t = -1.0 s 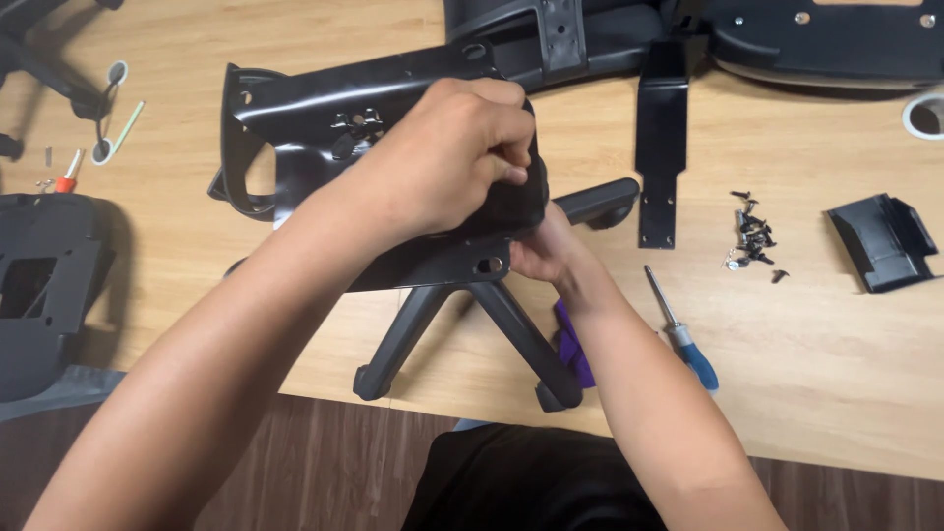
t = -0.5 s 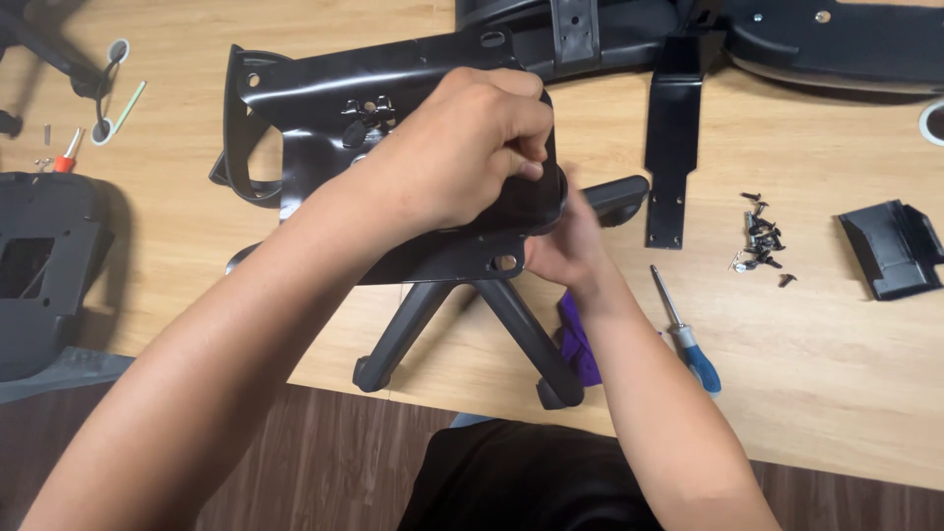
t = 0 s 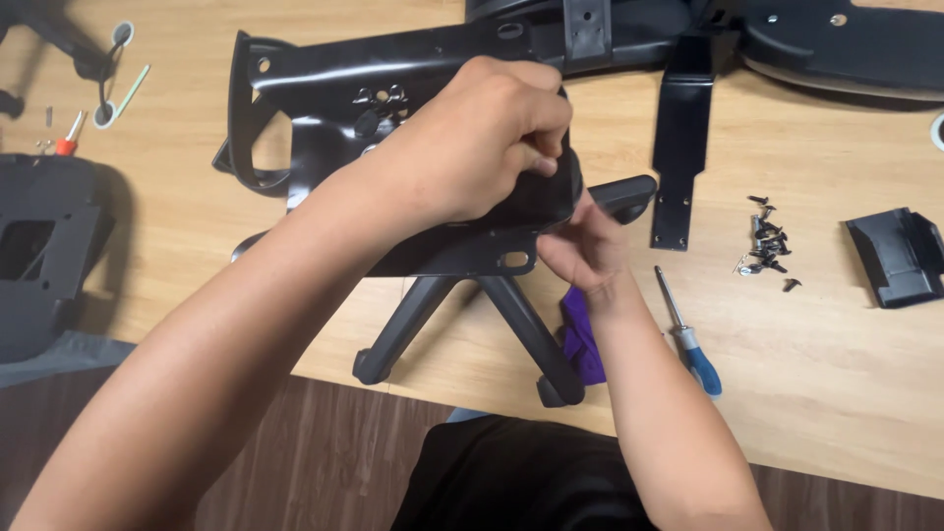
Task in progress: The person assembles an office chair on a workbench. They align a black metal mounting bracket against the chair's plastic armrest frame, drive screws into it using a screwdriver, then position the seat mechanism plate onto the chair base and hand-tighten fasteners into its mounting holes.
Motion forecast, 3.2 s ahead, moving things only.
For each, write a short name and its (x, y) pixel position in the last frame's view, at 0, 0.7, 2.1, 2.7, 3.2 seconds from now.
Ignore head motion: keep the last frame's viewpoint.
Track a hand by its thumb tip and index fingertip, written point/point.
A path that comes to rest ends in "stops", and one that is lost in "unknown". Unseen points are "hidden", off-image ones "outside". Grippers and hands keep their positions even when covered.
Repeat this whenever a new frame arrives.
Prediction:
right hand: (579, 169)/(536, 150) (546, 184)/(525, 206) (537, 183)/(512, 216) (624, 123)/(533, 136) (562, 192)/(535, 159)

